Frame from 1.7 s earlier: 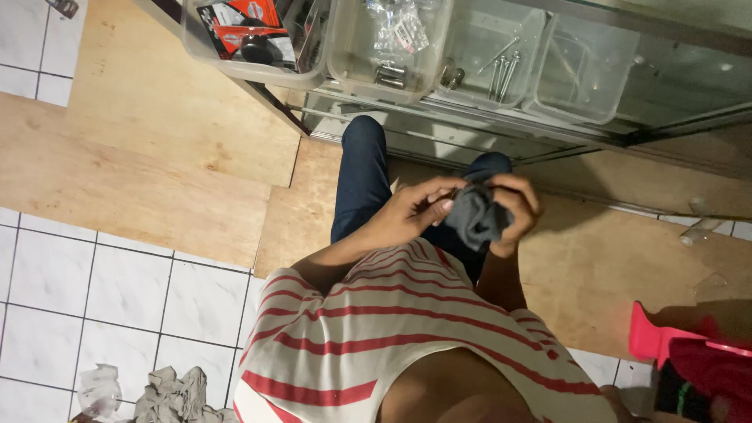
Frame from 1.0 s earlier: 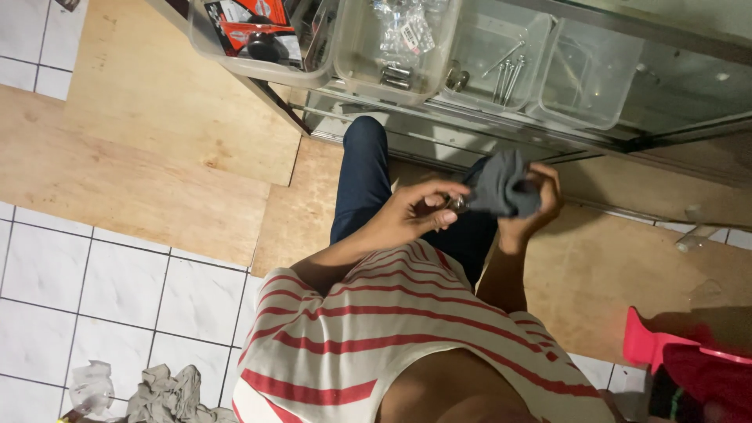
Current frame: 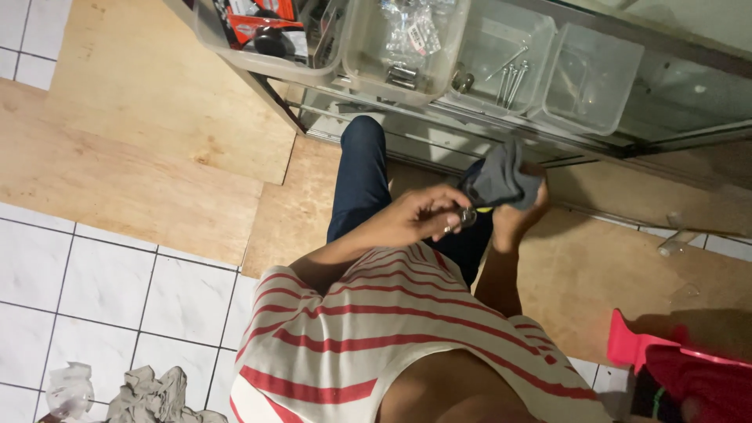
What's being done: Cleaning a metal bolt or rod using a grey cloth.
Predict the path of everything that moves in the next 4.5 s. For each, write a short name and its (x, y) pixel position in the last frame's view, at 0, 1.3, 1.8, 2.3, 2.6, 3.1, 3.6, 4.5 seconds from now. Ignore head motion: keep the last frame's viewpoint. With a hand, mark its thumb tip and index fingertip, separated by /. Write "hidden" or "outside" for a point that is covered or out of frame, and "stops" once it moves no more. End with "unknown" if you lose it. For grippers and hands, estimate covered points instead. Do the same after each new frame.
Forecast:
grey cloth: (503, 180) (464, 259) (457, 264) (454, 264) (467, 221) (456, 243) (447, 243) (396, 205)
small glass bulb with metal base: (465, 216) (433, 226) (434, 227) (435, 229) (435, 238) (428, 241) hidden hidden
left hand: (457, 220)/(468, 207) (422, 234)/(430, 214) (425, 235)/(431, 214) (427, 238)/(434, 217) (424, 244)/(434, 227) (424, 248)/(431, 233) (421, 245)/(428, 226) unknown
right hand: (507, 174)/(518, 169) (470, 240)/(480, 241) (470, 244)/(477, 245) (462, 248)/(473, 244) (472, 219)/(480, 217) (456, 233)/(468, 230) (450, 230)/(460, 229) (410, 206)/(407, 198)

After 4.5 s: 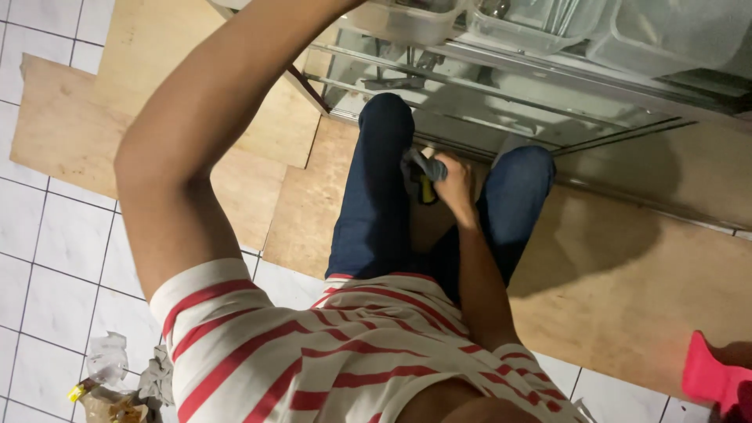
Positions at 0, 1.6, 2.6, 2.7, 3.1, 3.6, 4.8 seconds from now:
grey cloth: (421, 169) (421, 163) (439, 216) (443, 208) (458, 206) (477, 181) (443, 223)
small glass bulb with metal base: hidden hidden (430, 168) (442, 167) (424, 172) (428, 173) (446, 179)
right hand: (437, 171)/(433, 161) (435, 160)/(435, 149) (450, 200)/(462, 198) (448, 188)/(462, 182) (468, 189)/(480, 190) (491, 166)/(504, 165) (455, 201)/(467, 202)

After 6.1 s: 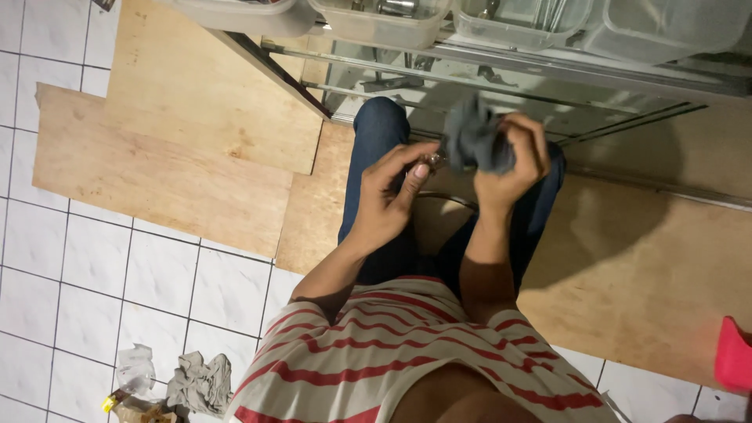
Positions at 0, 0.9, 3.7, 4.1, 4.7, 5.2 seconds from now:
grey cloth: (476, 136) (440, 189) (437, 131) (496, 173) (461, 169) (461, 165)
right hand: (494, 126)/(502, 125) (449, 167)/(464, 167) (457, 127)/(458, 116) (518, 142)/(539, 147) (479, 139)/(495, 138) (484, 132)/(501, 131)

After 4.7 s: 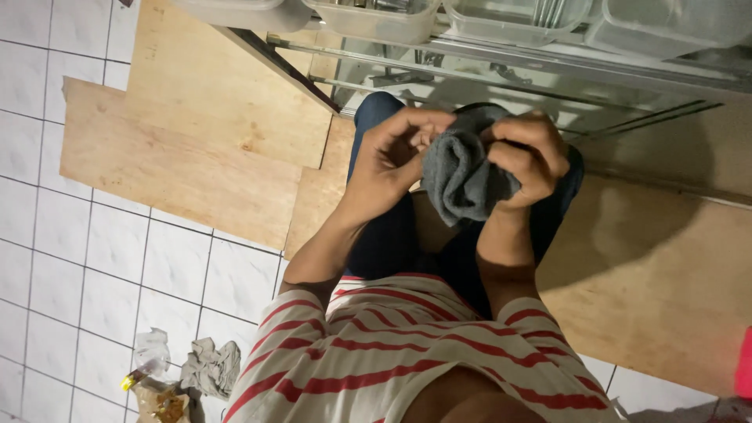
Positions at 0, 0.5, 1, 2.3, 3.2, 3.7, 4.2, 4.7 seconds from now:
grey cloth: (464, 172) (465, 167) (481, 151) (458, 189) (506, 94) (502, 122) (481, 166) (477, 186)
small glass bulb with metal base: (458, 117) (453, 118) (441, 119) (449, 131) (449, 134) (456, 145) hidden hidden
left hand: (442, 153)/(448, 122) (435, 131)/(446, 104) (439, 137)/(440, 110) (445, 151)/(450, 113) (437, 140)/(445, 114) (450, 163)/(461, 130) (448, 148)/(462, 124) (452, 164)/(465, 125)
right hand: (483, 141)/(500, 140) (490, 133)/(507, 132) (501, 120)/(523, 121) (480, 158)/(494, 155) (512, 89)/(531, 90) (495, 112)/(520, 110) (488, 142)/(503, 142) (495, 157)/(512, 162)

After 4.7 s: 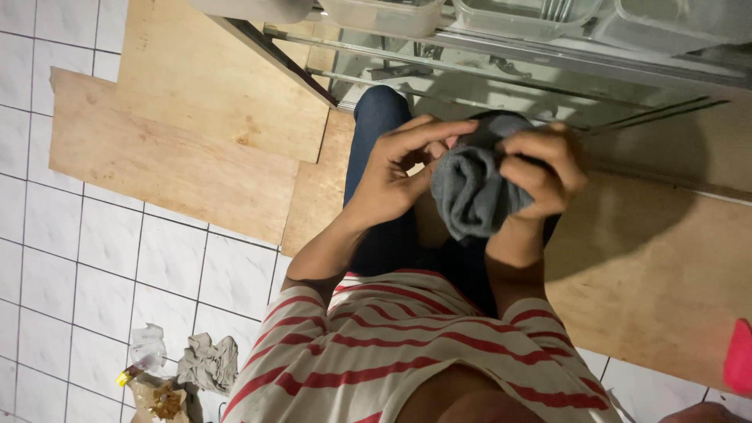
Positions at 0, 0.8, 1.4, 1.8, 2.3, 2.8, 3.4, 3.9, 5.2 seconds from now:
grey cloth: (477, 184) (498, 122) (494, 133) (473, 193) (495, 175) (510, 125) (524, 104) (502, 120) (500, 122)
small glass bulb with metal base: hidden (458, 144) (457, 147) (456, 147) (443, 130) (444, 135) (453, 139) (454, 146) (458, 146)
left hand: (453, 162)/(466, 123) (448, 159)/(457, 131) (449, 167)/(460, 131) (448, 163)/(458, 126) (440, 147)/(452, 110) (438, 143)/(449, 107) (445, 154)/(457, 120) (448, 158)/(462, 120) (445, 160)/(461, 121)
right hand: (496, 155)/(513, 160) (493, 109)/(517, 107) (492, 115)/(516, 116) (489, 158)/(511, 157) (509, 138)/(529, 142) (519, 101)/(539, 100) (522, 93)/(546, 94) (501, 101)/(525, 101) (494, 107)/(518, 106)

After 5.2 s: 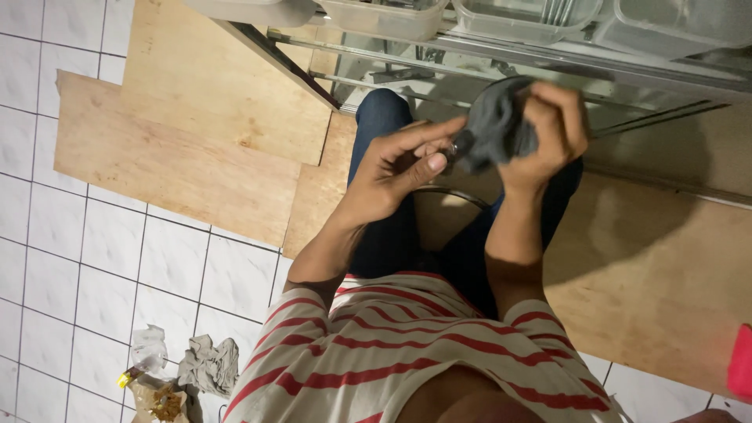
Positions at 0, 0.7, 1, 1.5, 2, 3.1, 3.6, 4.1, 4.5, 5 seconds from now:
grey cloth: (499, 122) (500, 99) (486, 170) (513, 153) (515, 108) (509, 113) (508, 103) (492, 154) (492, 177) (509, 140)
small glass bulb with metal base: (457, 147) (451, 137) (458, 128) (449, 133) (453, 132) (457, 142) (455, 148) (460, 140) (460, 132) (449, 135)
left hand: (444, 161)/(460, 121) (443, 145)/(455, 103) (450, 143)/(461, 109) (443, 136)/(454, 104) (448, 146)/(463, 114) (447, 157)/(456, 116) (445, 155)/(458, 126) (455, 165)/(466, 128) (454, 157)/(463, 114) (441, 145)/(456, 105)
right hand: (494, 107)/(518, 106) (504, 91)/(527, 96) (500, 134)/(522, 138) (525, 115)/(547, 118) (517, 94)/(542, 95) (510, 103)/(536, 108) (514, 98)/(535, 99) (499, 126)/(517, 124) (505, 136)/(525, 137) (517, 108)/(542, 108)

